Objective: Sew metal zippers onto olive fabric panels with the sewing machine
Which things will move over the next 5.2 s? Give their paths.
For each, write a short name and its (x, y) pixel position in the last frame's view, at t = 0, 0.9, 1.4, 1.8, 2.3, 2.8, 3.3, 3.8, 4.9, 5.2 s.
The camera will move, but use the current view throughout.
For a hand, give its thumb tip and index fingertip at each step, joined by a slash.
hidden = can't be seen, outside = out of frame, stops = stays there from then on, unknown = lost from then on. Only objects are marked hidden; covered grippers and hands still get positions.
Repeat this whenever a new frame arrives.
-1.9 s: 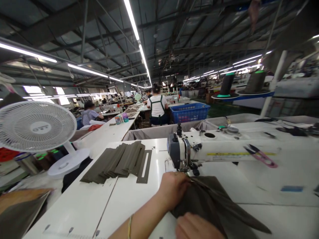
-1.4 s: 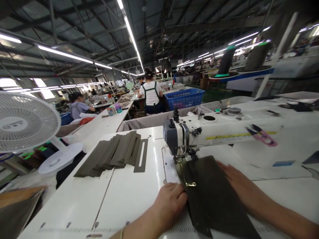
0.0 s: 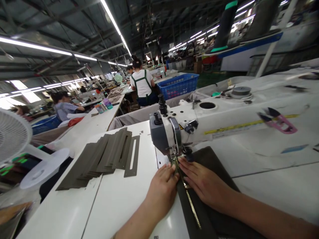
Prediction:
olive fabric panel with metal zipper: (209, 196) (205, 183) (210, 187) (207, 177) (200, 170) (197, 170) (195, 171) (198, 168) (194, 162) (194, 160)
left hand: (173, 182)/(181, 176) (172, 181)/(181, 173) (179, 187)/(185, 182) (176, 179)/(182, 174) (171, 170)/(176, 169) (173, 188)/(179, 169) (174, 187)/(180, 170) (176, 184)/(182, 179) (172, 182)/(178, 177) (174, 177)/(178, 175)
right hand: (188, 177)/(177, 166) (194, 208)/(184, 193) (205, 216)/(186, 207) (197, 202)/(181, 195) (189, 191)/(177, 182) (180, 159)/(179, 162) (182, 155)/(181, 158) (194, 192)/(181, 186) (186, 180)/(176, 175) (189, 177)/(176, 172)

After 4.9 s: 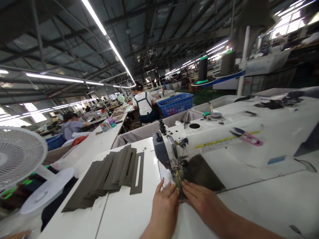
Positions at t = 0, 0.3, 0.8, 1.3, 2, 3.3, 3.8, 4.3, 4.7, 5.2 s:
olive fabric panel with metal zipper: (195, 175) (195, 173) (195, 169) (196, 168) (195, 167) (208, 181) (205, 190) (212, 194) stops
left hand: (177, 196)/(182, 190) (179, 190)/(183, 189) (178, 182)/(179, 182) (178, 180)/(178, 182) (176, 178)/(177, 181) (172, 178)/(180, 183) (215, 217)/(216, 212) (178, 189)/(181, 187) (177, 183)/(180, 183) (177, 183)/(181, 182)
right hand: (190, 193)/(180, 188) (192, 190)/(181, 186) (188, 178)/(177, 179) (187, 176)/(178, 179) (184, 176)/(178, 180) (189, 184)/(187, 176) unknown

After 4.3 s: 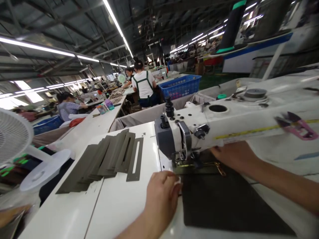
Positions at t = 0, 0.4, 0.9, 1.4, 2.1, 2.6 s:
olive fabric panel with metal zipper: (222, 193) (216, 190) (218, 189) (214, 184) (214, 184) (212, 183)
left hand: (180, 182)/(184, 180) (177, 174)/(181, 174) (179, 174)/(182, 173) (177, 169)/(180, 172) (174, 169)/(179, 171) (174, 169)/(179, 170)

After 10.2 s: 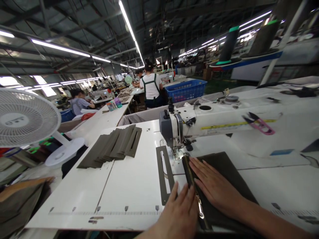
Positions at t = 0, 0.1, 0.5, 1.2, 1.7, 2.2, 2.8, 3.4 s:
olive fabric panel with metal zipper: (222, 191) (220, 192) (215, 188) (211, 187) (213, 192) (214, 185) (212, 183) (211, 186)
olive slotted zipper frame strip: (165, 174) (165, 174) (169, 188) (166, 193) (189, 193) (188, 181) (192, 179) (188, 186)
left hand: (203, 225)/(200, 198) (193, 226)/(199, 216) (165, 210)/(167, 188) (160, 186)/(169, 179) (179, 175)/(183, 170) (178, 175)/(183, 167) (174, 174)/(183, 167) (181, 177)/(183, 174)
right hand: (197, 180)/(189, 164) (196, 180)/(188, 165) (195, 180)/(187, 164) (190, 182)/(182, 166) (194, 186)/(182, 168) (186, 178)/(178, 162) (187, 182)/(182, 163) (191, 186)/(180, 169)

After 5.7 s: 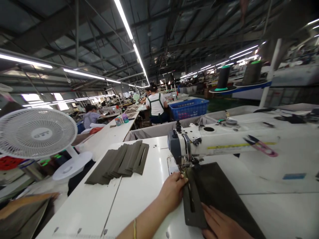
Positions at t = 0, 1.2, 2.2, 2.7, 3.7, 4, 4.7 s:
olive fabric panel with metal zipper: (219, 199) (215, 185) (206, 177) (205, 175) (209, 176) stops
olive slotted zipper frame strip: (191, 196) (191, 182) (188, 175) stops
left hand: (183, 187)/(189, 182) (188, 185)/(189, 185) (184, 188)/(189, 176) (182, 187)/(190, 184) (184, 188)/(195, 186) (185, 188)/(195, 187) (190, 191)/(193, 190)

